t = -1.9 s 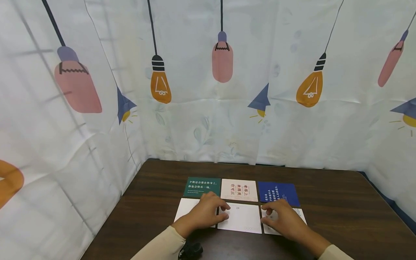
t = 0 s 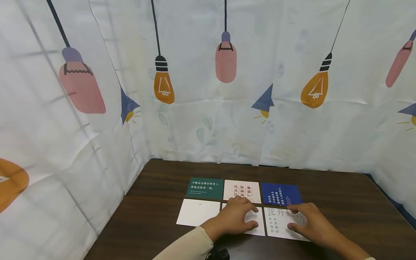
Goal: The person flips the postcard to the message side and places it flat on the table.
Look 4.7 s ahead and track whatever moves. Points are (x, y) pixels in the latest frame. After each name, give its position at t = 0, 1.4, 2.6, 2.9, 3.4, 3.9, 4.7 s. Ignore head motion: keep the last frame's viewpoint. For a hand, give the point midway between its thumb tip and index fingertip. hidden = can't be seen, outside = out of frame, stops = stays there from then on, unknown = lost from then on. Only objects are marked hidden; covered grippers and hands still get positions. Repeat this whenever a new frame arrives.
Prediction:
left hand: (252, 221) (261, 220) (263, 221) (263, 221) (263, 219) (264, 219) (263, 215)
right hand: (283, 221) (296, 222) (298, 223) (298, 225) (299, 225) (302, 220) (307, 219)

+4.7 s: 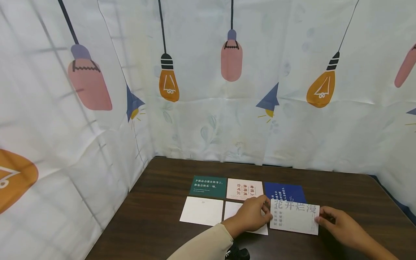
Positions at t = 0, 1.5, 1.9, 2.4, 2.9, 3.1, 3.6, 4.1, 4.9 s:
white postcard with grey characters: (294, 217) (298, 216) (298, 218) (296, 221) (295, 223) stops
left hand: (267, 214) (266, 215) (267, 214) (269, 220) (270, 225) stops
right hand: (310, 219) (315, 221) (316, 222) (310, 226) (310, 232) (310, 233) (309, 234) (309, 235) (306, 231)

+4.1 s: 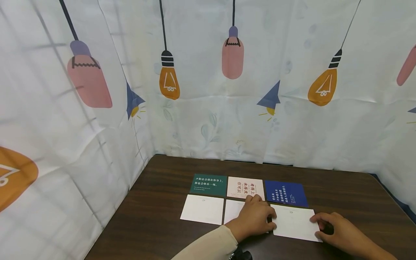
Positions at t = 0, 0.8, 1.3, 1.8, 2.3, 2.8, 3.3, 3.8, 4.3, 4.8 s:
left hand: (271, 225) (270, 223) (265, 220) (262, 215) (254, 209) (246, 204) (237, 201) (227, 197) (219, 194) (211, 191)
right hand: (310, 233) (307, 230) (296, 218) (287, 213) (279, 207) (270, 203) (263, 199) (257, 198) (251, 195) (245, 193)

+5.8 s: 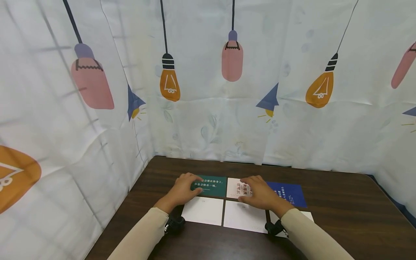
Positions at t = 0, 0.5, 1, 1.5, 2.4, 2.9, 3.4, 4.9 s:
left hand: (196, 187) (192, 185) (188, 183) (187, 183) (188, 183) (188, 184) (187, 184) (187, 181)
right hand: (234, 192) (231, 191) (226, 189) (222, 187) (218, 186) (218, 187) (217, 188) (217, 184)

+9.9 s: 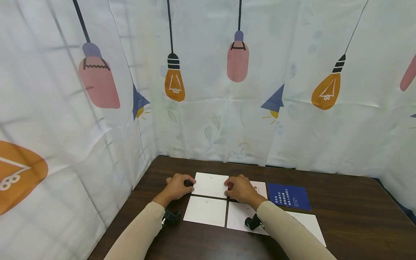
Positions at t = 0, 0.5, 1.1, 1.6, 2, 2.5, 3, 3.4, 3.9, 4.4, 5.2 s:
left hand: (188, 187) (188, 187) (193, 185) (204, 187) (210, 188) (215, 188) (221, 188) (223, 188) (226, 187) stops
right hand: (218, 192) (218, 192) (225, 187) (233, 189) (238, 190) (243, 191) (250, 191) (256, 192) stops

